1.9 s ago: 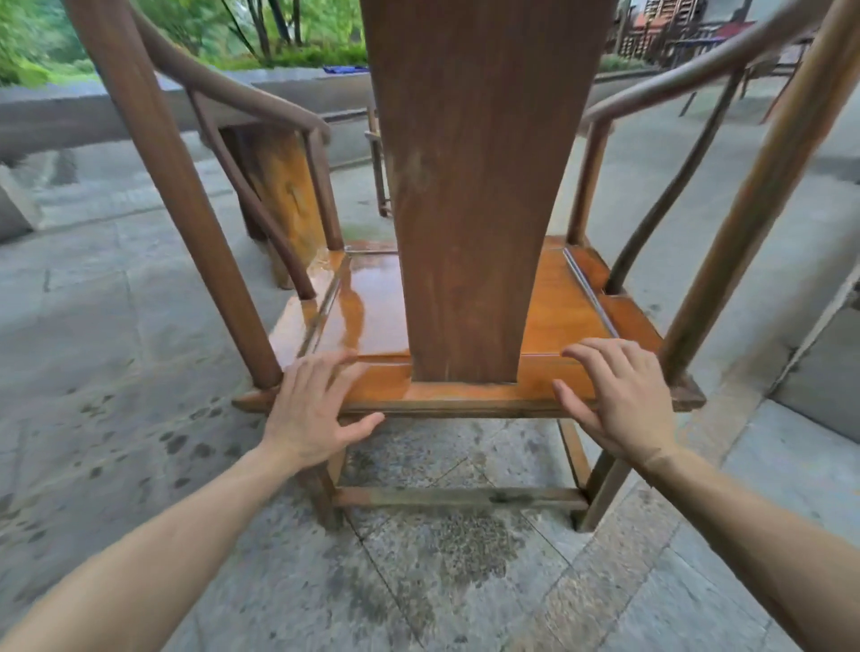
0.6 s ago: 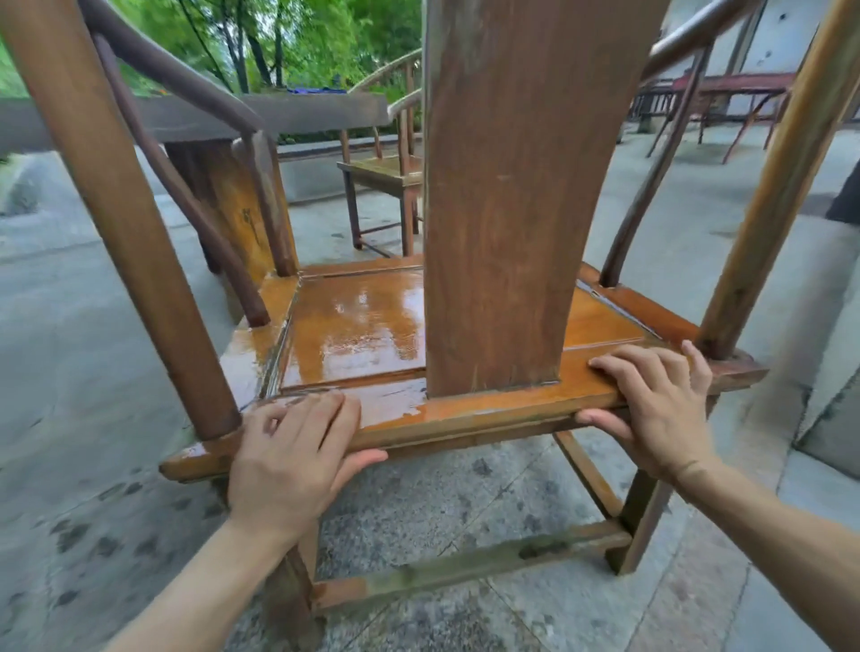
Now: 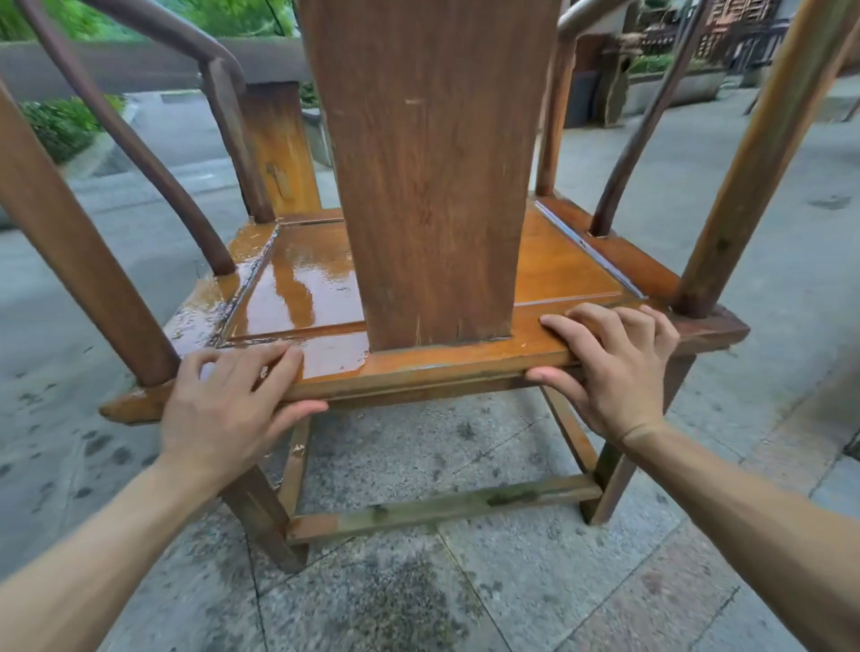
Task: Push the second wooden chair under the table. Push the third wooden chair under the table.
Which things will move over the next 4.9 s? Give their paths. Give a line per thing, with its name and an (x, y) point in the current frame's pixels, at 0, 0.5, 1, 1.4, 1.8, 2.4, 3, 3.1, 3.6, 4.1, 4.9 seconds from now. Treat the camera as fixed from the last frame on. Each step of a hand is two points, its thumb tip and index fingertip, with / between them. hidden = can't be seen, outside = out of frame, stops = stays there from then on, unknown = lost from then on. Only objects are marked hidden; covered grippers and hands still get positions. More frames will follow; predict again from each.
wooden horseshoe-back armchair: (430, 262) (459, 240) (456, 210) (467, 205) (466, 193) (461, 188) (461, 188) (461, 188) (461, 188) hidden hidden
left hand: (324, 391)/(289, 342) (401, 356)/(366, 316) (428, 293)/(393, 268) (453, 280)/(419, 259) (470, 267)/(442, 241) (457, 192)/(416, 130) unknown
right hand: (536, 361)/(557, 315) (571, 308)/(577, 271) (556, 258)/(557, 233) (568, 237)/(559, 218) (565, 249)/(575, 216) (592, 164)/(595, 110) unknown

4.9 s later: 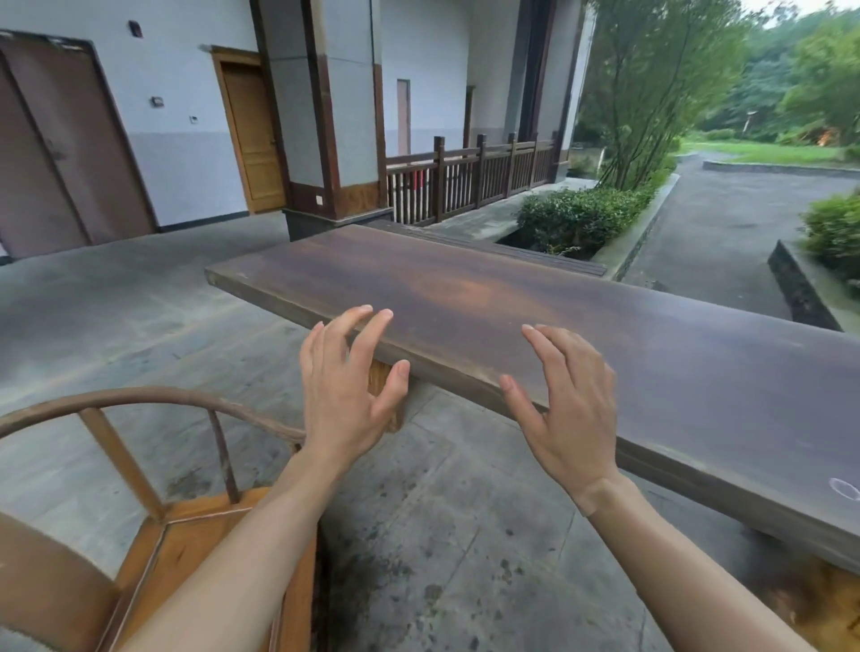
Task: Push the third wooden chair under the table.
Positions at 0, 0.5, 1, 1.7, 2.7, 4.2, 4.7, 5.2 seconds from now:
left hand: (397, 355)/(382, 311) (386, 283)/(376, 262) (357, 255)/(344, 253) (236, 258)/(214, 269) (83, 277)/(46, 283) outside outside/(21, 494) (51, 548)/(78, 538)
right hand: (509, 371)/(529, 330) (449, 277)/(453, 259) (397, 248)/(394, 247) (247, 249)/(240, 253) (83, 260)/(59, 267) outside outside outside

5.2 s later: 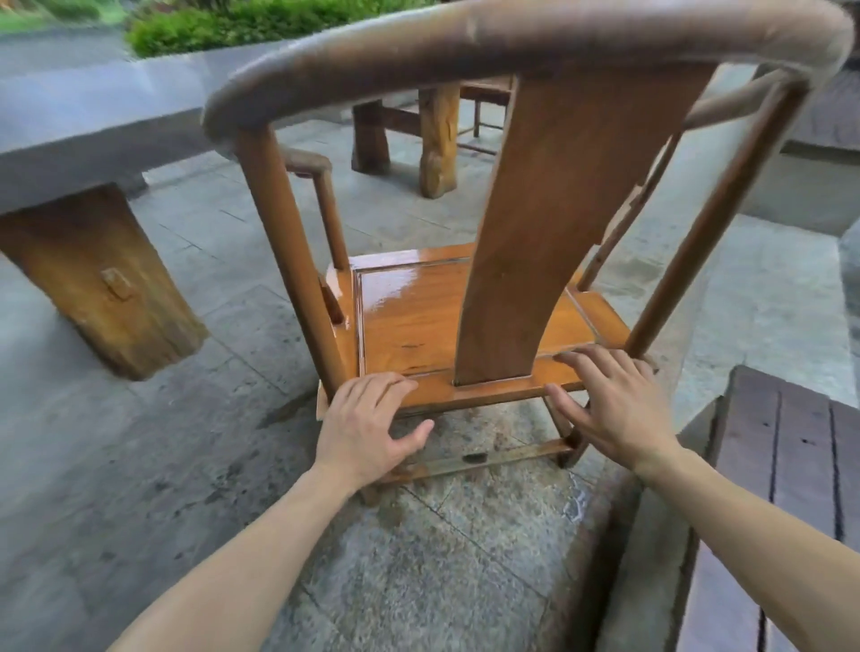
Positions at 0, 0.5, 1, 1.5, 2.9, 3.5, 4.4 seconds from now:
wooden horseshoe-back armchair: (464, 302) (464, 302) (475, 320) (474, 305) (472, 235) (480, 218) (486, 205)
left hand: (427, 422)/(410, 392) (458, 420)/(433, 386) (464, 401)/(438, 377) (471, 373)/(441, 355) (478, 278)/(451, 272) (501, 253)/(475, 247) (517, 230)/(492, 226)
right hand: (552, 387)/(565, 367) (539, 394)/(558, 360) (506, 397)/(527, 367) (510, 364)/(526, 344) (507, 273)/(516, 258) (523, 246)/(525, 233) (533, 222)/(527, 211)

